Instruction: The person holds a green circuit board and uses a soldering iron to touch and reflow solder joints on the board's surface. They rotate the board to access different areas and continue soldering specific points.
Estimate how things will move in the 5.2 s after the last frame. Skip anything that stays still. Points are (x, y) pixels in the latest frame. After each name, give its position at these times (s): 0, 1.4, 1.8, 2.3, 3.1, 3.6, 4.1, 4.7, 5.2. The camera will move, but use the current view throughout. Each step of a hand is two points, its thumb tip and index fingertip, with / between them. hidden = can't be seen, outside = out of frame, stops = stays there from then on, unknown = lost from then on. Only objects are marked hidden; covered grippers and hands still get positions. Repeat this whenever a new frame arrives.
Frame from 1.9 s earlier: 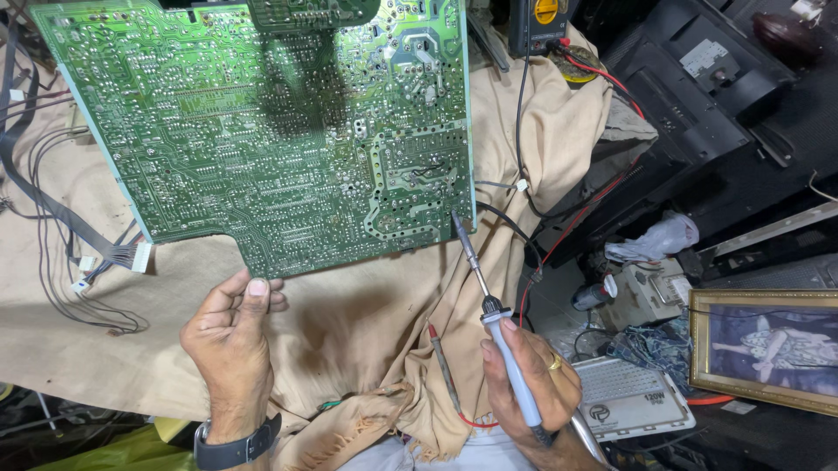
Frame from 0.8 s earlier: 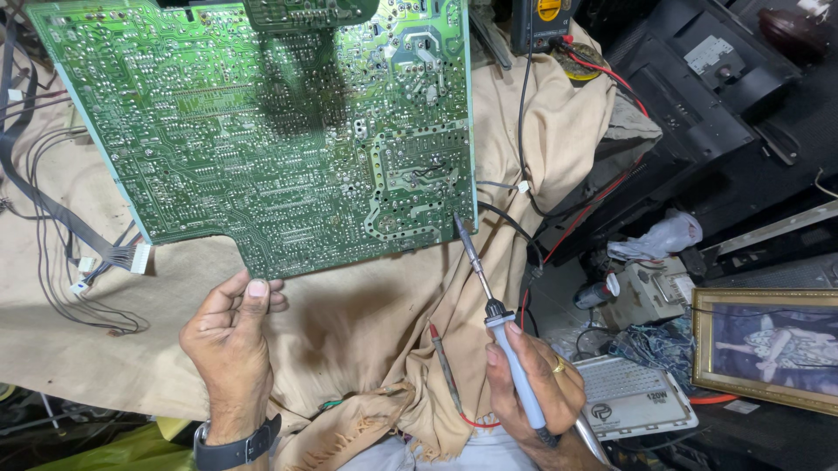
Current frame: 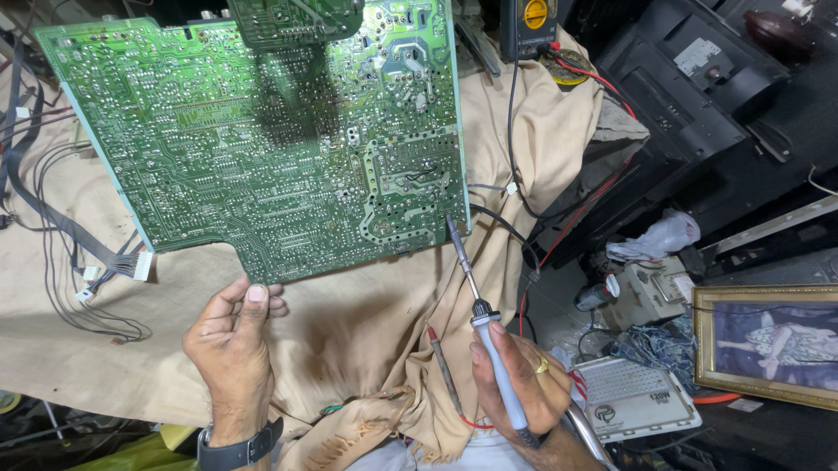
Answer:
soldering iron with pale blue handle: (488, 334) (495, 334) (492, 331) (492, 331) (500, 323) (504, 322) (504, 323) (517, 315) (509, 321)
right hand: (481, 344)/(502, 317) (491, 346)/(506, 321) (485, 345)/(501, 318) (484, 346)/(499, 319) (494, 336)/(504, 310) (500, 336)/(506, 312) (499, 339)/(503, 314) (509, 333)/(516, 303) (499, 336)/(509, 311)

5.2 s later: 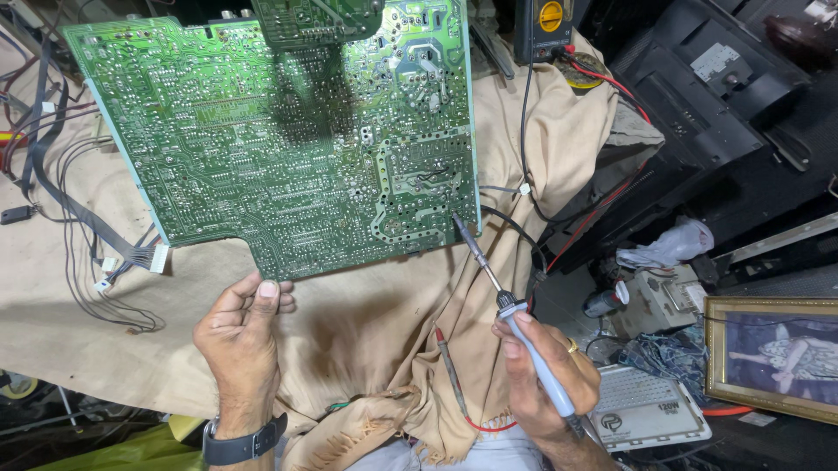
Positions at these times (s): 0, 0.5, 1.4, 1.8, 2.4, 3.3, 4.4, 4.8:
large green circuit board: (288, 136) (289, 136) (288, 137) (288, 136) (288, 136) (289, 135) (301, 147) (301, 147)
soldering iron with pale blue handle: (519, 323) (530, 317) (522, 323) (521, 322) (529, 337) (532, 350) (515, 404) (464, 413)
left hand: (271, 286)/(266, 270) (270, 286)/(264, 270) (269, 285)/(264, 268) (269, 286)/(264, 270) (269, 285)/(265, 268) (271, 285)/(266, 269) (290, 296)/(297, 290) (372, 337)/(376, 323)
right hand: (509, 338)/(519, 313) (522, 334)/(529, 310) (508, 338)/(515, 319) (511, 338)/(517, 320) (524, 350)/(528, 330) (531, 357)/(533, 339) (538, 425)/(540, 406) (495, 428)/(491, 407)

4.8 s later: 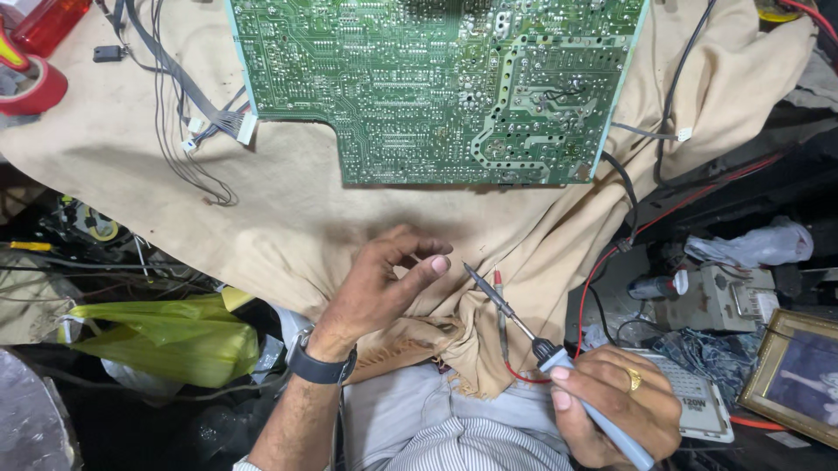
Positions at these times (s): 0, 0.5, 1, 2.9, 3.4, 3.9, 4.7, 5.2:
large green circuit board: (426, 26) (426, 26) (426, 26) (426, 26) (426, 26) (426, 26) (426, 26) (422, 0)
soldering iron with pale blue handle: (560, 370) (620, 359) (811, 242) hidden hidden (740, 157) stops
left hand: (441, 264)/(444, 251) (390, 246)/(389, 249) (284, 253)/(287, 250) (4, 306)/outside outside unknown
right hand: (560, 386)/(563, 366) (622, 375)/(628, 358) (823, 247)/(817, 239) unknown

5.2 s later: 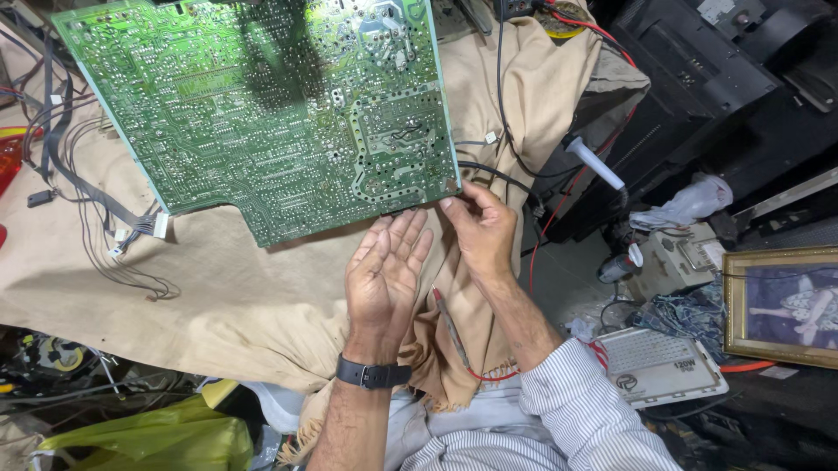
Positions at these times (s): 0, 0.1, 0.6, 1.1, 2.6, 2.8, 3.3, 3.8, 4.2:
left hand: (382, 232)/(395, 210) (380, 232)/(394, 210) (382, 234)/(395, 209) (380, 232)/(394, 209) (419, 238)/(391, 209) (419, 232)/(395, 204) (409, 213)/(403, 202) stops
right hand: (447, 202)/(452, 180) (445, 198)/(449, 180) (445, 198)/(461, 178) (443, 202)/(461, 180) (443, 277)/(443, 267) (442, 311)/(440, 294) (444, 316)/(444, 301) (443, 324)/(444, 309) (444, 324)/(444, 309)

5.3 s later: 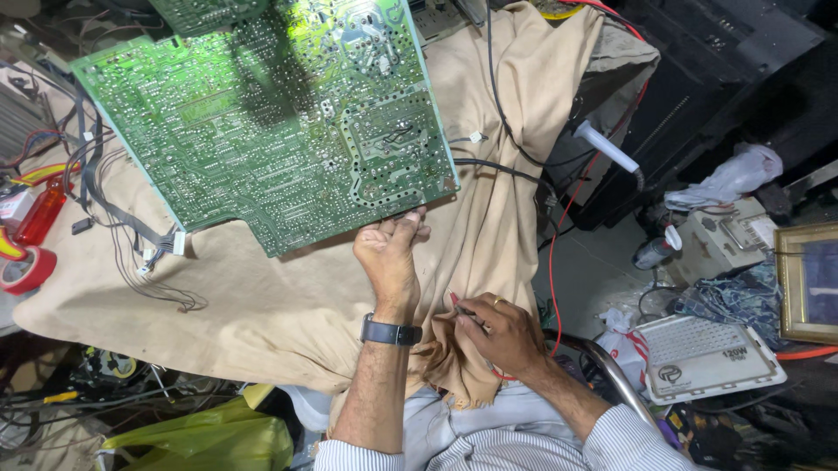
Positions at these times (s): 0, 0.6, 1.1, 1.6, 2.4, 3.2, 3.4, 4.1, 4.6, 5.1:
large green circuit board: (268, 122) (271, 120) (271, 121) (272, 121) (279, 119) stops
left hand: (414, 214)/(407, 203) (420, 221)/(414, 214) (411, 218)/(420, 215) (390, 220)/(420, 213) (381, 217)/(423, 213) (380, 216)/(421, 211) (380, 216)/(421, 211) (380, 216)/(422, 210) (299, 272)/(313, 266) (147, 195)/(157, 195)
right hand: (462, 320)/(463, 304) (471, 277)/(471, 267) (464, 250)/(461, 244) (471, 200)/(453, 204) (478, 180)/(457, 198) (476, 180)/(454, 193) (476, 178)/(456, 191) (475, 177)/(467, 192) stops

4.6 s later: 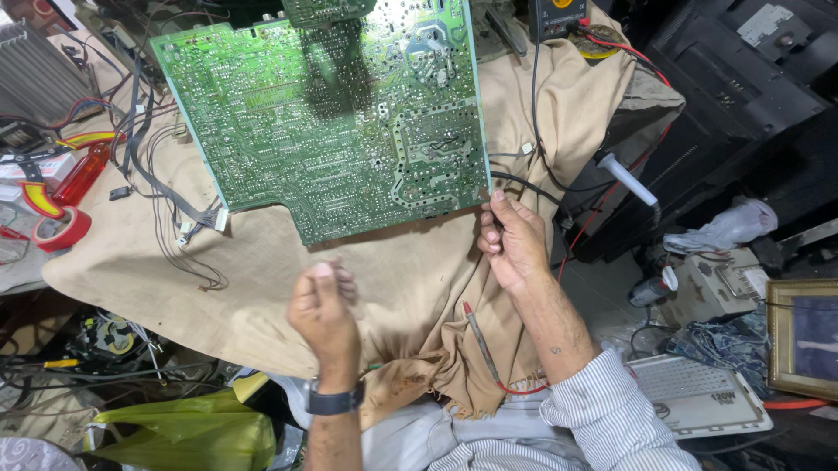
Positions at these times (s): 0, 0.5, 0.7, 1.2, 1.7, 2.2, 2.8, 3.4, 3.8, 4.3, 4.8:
large green circuit board: (330, 114) (331, 115) (332, 118) (334, 123) (338, 125) (338, 125) (343, 122) (348, 120) (348, 121) (341, 119) (336, 122)
grey ribbon cable with white connector: (207, 218) (211, 213) (212, 213) (216, 179) (215, 177) (222, 177) (220, 178) (227, 174) (233, 174) (210, 193) (186, 213)
left hand: (325, 264)/(338, 261) (191, 173)/(200, 174) (198, 176)/(200, 178) (202, 152)/(207, 157) (206, 150)/(213, 159) (207, 151)/(214, 162) (208, 152)/(214, 160) (210, 150)/(215, 158) (292, 171)/(156, 104) (323, 176)/(167, 83) (322, 177)/(160, 77)
right hand: (501, 193)/(490, 208) (502, 194)/(490, 208) (504, 196)/(492, 210) (510, 200)/(498, 213) (516, 195)/(504, 208) (517, 198)/(504, 210) (519, 200)/(504, 211) (514, 196)/(502, 202) (517, 194)/(505, 201) (513, 197)/(500, 207) (518, 214)/(504, 214)

